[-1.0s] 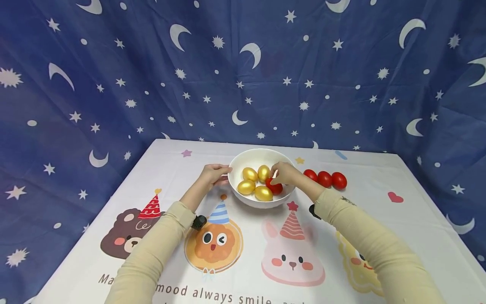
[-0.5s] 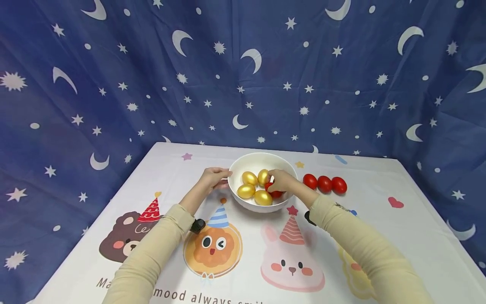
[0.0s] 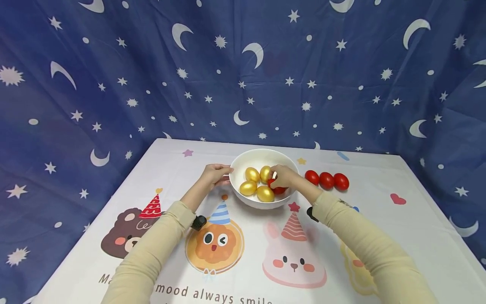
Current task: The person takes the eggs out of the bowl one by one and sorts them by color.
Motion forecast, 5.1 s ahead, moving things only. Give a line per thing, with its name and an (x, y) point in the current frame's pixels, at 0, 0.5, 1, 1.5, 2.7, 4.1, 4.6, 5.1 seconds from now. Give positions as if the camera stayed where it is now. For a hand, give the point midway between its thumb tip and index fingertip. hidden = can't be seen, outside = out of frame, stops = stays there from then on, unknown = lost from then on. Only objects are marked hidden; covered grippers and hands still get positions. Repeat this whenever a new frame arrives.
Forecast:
red egg: (276, 187) (276, 186) (278, 183) (278, 182) (298, 188) (361, 195) (365, 187) (364, 183)
right hand: (270, 183) (270, 183) (273, 181) (272, 179) (293, 185) (357, 189) (361, 182) (360, 177)

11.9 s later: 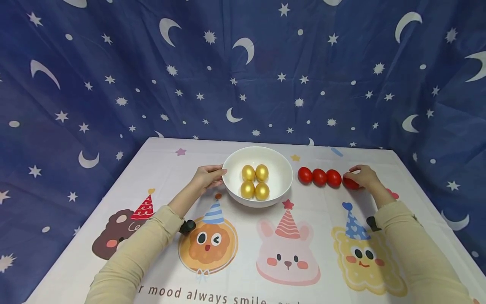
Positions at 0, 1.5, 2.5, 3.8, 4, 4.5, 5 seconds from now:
right hand: (347, 174) (355, 168) (310, 157) (251, 154) (247, 156) (245, 170) (244, 173)

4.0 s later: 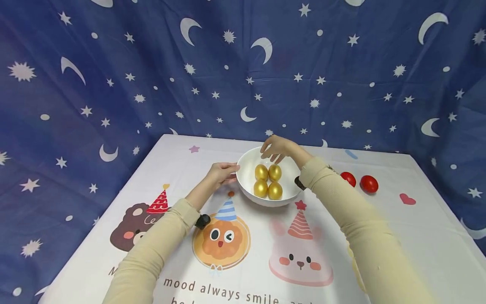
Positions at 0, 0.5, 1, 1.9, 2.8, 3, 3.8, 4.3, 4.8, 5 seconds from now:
golden egg: (261, 173) (261, 173) (262, 175) (267, 169) (277, 168) (286, 174) (321, 190) (324, 195) stops
right hand: (261, 156) (257, 169) (258, 172) (261, 165) (273, 165) (282, 169) (316, 184) (319, 189) (317, 193) (317, 193)

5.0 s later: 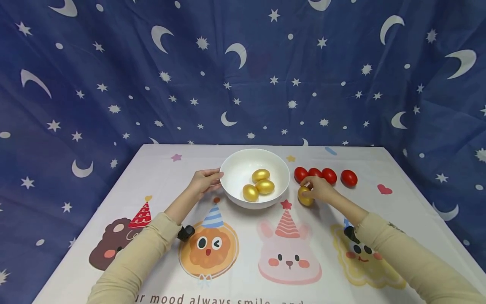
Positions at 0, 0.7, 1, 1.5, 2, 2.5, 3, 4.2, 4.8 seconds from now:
golden egg: (305, 196) (306, 195) (308, 195) (308, 195) (317, 194) (318, 193) (317, 197) stops
right hand: (300, 191) (301, 189) (302, 182) (300, 178) (311, 185) (312, 185) (296, 168) (253, 168) (253, 174)

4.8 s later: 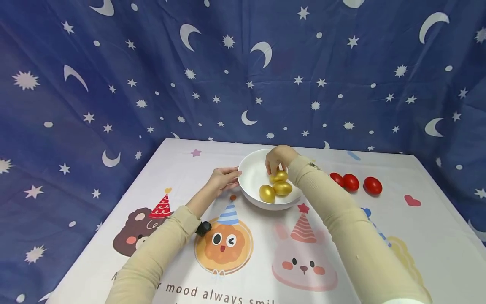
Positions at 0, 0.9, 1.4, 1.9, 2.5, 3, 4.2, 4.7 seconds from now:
golden egg: (279, 177) (278, 178) (280, 174) (280, 169) (283, 168) (296, 173) (317, 194) (317, 197)
right hand: (272, 175) (271, 179) (273, 172) (273, 167) (278, 165) (292, 169) (313, 189) (314, 192)

